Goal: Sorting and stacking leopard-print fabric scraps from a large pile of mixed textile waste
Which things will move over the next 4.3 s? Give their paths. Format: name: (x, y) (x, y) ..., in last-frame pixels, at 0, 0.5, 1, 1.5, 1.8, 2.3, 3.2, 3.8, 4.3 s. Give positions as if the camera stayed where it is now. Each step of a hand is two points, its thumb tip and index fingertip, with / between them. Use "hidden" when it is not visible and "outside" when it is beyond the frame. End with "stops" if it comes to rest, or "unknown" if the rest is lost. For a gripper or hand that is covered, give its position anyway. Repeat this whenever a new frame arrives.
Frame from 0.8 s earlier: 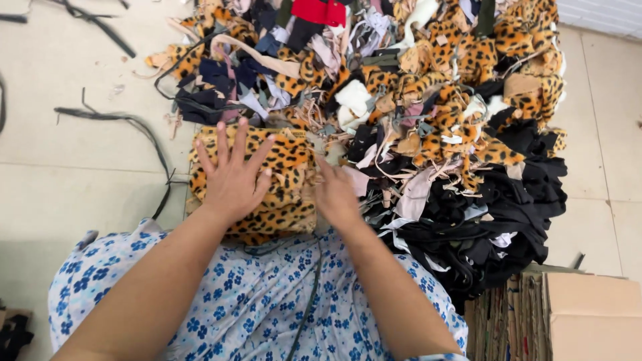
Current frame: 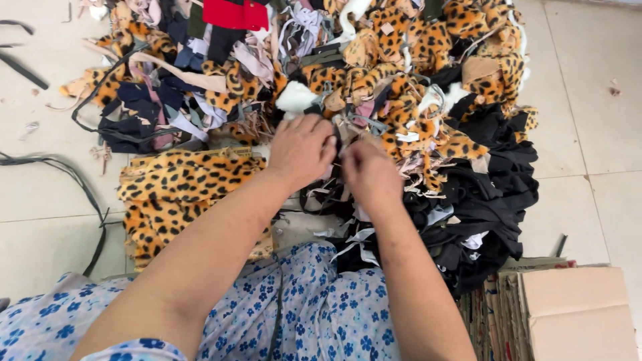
leopard-print fabric scrap: (406, 128) (465, 90) (395, 133) (429, 127) (456, 135) (401, 158) (314, 198) (241, 221) (152, 247)
tangled clump of leopard-print and mixed scraps: hidden (362, 61) (346, 66) stops
left hand: (334, 142)/(328, 138) (379, 95)/(373, 64) (363, 111)/(372, 99) (352, 127)/(370, 104) (383, 141)/(395, 145) (400, 165)/(400, 151) (319, 189)/(329, 186) (196, 245)/(207, 220) (137, 233)/(182, 228)
right hand: (345, 158)/(345, 155) (455, 115)/(480, 80) (454, 144)/(440, 135) (430, 123)/(429, 120) (480, 122)/(471, 124) (408, 154)/(428, 135) (335, 205)/(335, 187) (299, 186)/(287, 183) (252, 213)/(239, 192)

